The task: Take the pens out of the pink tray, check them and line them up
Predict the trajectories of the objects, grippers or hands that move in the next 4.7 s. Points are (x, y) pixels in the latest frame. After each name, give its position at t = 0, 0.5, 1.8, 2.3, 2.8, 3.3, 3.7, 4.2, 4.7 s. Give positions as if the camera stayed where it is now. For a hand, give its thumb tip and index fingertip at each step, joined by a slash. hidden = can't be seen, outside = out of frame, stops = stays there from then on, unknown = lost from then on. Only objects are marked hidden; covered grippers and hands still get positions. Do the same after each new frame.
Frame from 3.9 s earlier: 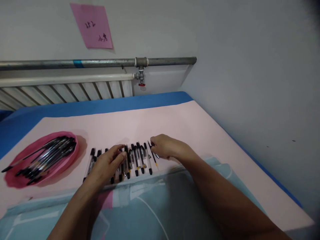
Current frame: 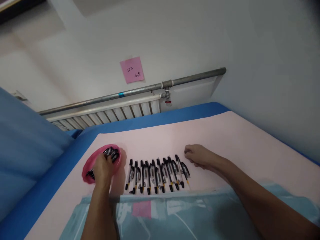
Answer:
black and clear gel pen: hidden (181, 159) (195, 171) (195, 173) (193, 174) (193, 174) stops
left hand: (109, 156)/(107, 155) (185, 158)/(184, 161) (201, 154)/(200, 158) (201, 158)/(198, 164) (198, 156)/(198, 161) (200, 159)/(202, 165) (200, 158)/(200, 163) (198, 157)/(198, 163) (198, 158)/(197, 164)
right hand: (187, 156)/(186, 158) (190, 150)/(183, 153) (199, 146)/(199, 151) (197, 153)/(197, 156) (199, 151)/(199, 155) (198, 152)/(199, 155) (198, 152)/(198, 155) stops

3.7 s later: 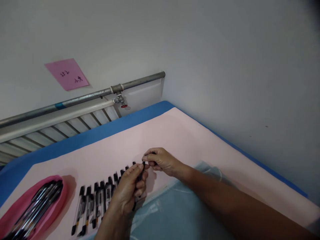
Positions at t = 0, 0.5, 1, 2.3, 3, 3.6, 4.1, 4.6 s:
black and clear gel pen: (139, 183) (138, 184) (137, 185) (139, 186) (143, 176) (149, 178) (147, 176) (146, 176)
thin black ink refill: hidden hidden hidden (149, 155) (152, 170) (152, 173) (151, 173) (147, 174)
left hand: (144, 163)/(147, 167) (143, 163)/(145, 168) (143, 163)/(144, 169) (146, 166)/(149, 169) (143, 165)/(140, 160) (146, 170)/(145, 164) (149, 180)/(149, 187) (140, 172)/(140, 177)
right hand: (143, 157)/(145, 159) (143, 159)/(143, 160) (141, 160)/(143, 161) (154, 143)/(156, 144) (151, 155)/(150, 158) (149, 158)/(148, 161) (147, 158)/(147, 160) (146, 161)/(144, 162)

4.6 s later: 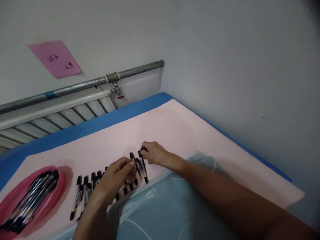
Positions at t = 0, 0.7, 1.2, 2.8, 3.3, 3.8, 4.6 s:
left hand: (136, 161)/(136, 166) (138, 170)/(136, 174) (147, 178)/(145, 183) unknown
right hand: (143, 151)/(141, 153) (152, 168)/(151, 167) (151, 165)/(151, 165) (151, 158)/(150, 159) (150, 159)/(149, 159) (149, 157)/(148, 159) (148, 144)/(147, 148)

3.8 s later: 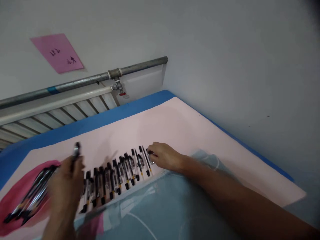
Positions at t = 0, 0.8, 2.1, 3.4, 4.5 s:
black and clear gel pen: hidden (137, 181) (134, 184) (134, 185) (154, 154)
right hand: (150, 154)/(149, 155) (150, 141)/(149, 145) (138, 156)/(140, 156) (140, 155)/(141, 155) (163, 127)/(163, 129)

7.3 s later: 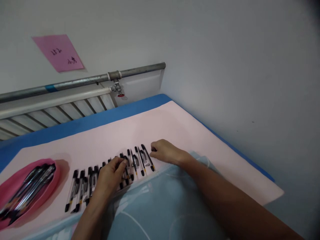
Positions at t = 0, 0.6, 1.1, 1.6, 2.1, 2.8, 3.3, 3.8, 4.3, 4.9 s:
black and clear gel pen: hidden hidden hidden (27, 188) (87, 157) (145, 158) (139, 161) (139, 163) (139, 164) (137, 162)
clear pen cap with black clip: hidden hidden hidden hidden (92, 145) (161, 130) hidden hidden hidden hidden
left hand: (126, 161)/(127, 165) (124, 160)/(124, 164) (78, 165)/(81, 164) (43, 182)/(40, 181) (87, 157)/(90, 158) (148, 151)/(151, 152) (146, 149)/(145, 153) (144, 150)/(143, 155) (143, 149)/(143, 155) (142, 151)/(143, 156)
right hand: (153, 153)/(153, 154) (152, 146)/(147, 143) (151, 146)/(148, 146) (149, 147)/(146, 148) (144, 145)/(141, 147) (162, 122)/(158, 127) (145, 141)/(145, 144) (144, 141)/(144, 143) (144, 139)/(145, 142) (145, 139)/(144, 140)

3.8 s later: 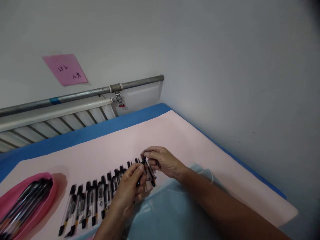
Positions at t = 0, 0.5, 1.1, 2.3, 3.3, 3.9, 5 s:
black and clear gel pen: (139, 179) (139, 179) (137, 177) (153, 173) (156, 167) stops
thin black ink refill: hidden hidden hidden (166, 141) (160, 163) (157, 166) (157, 166)
clear pen cap with black clip: hidden hidden hidden hidden (157, 145) (159, 156) (160, 162)
left hand: (144, 164)/(143, 169) (143, 163)/(143, 168) (142, 165)/(143, 170) (157, 159)/(156, 162) (150, 175)/(150, 179) (158, 185)/(159, 188) (70, 194)/(72, 191)
right hand: (144, 154)/(144, 156) (144, 152)/(145, 155) (145, 153)/(145, 153) (172, 129)/(174, 129) (156, 148)/(154, 147) (160, 159)/(157, 161) (157, 156)/(153, 156)

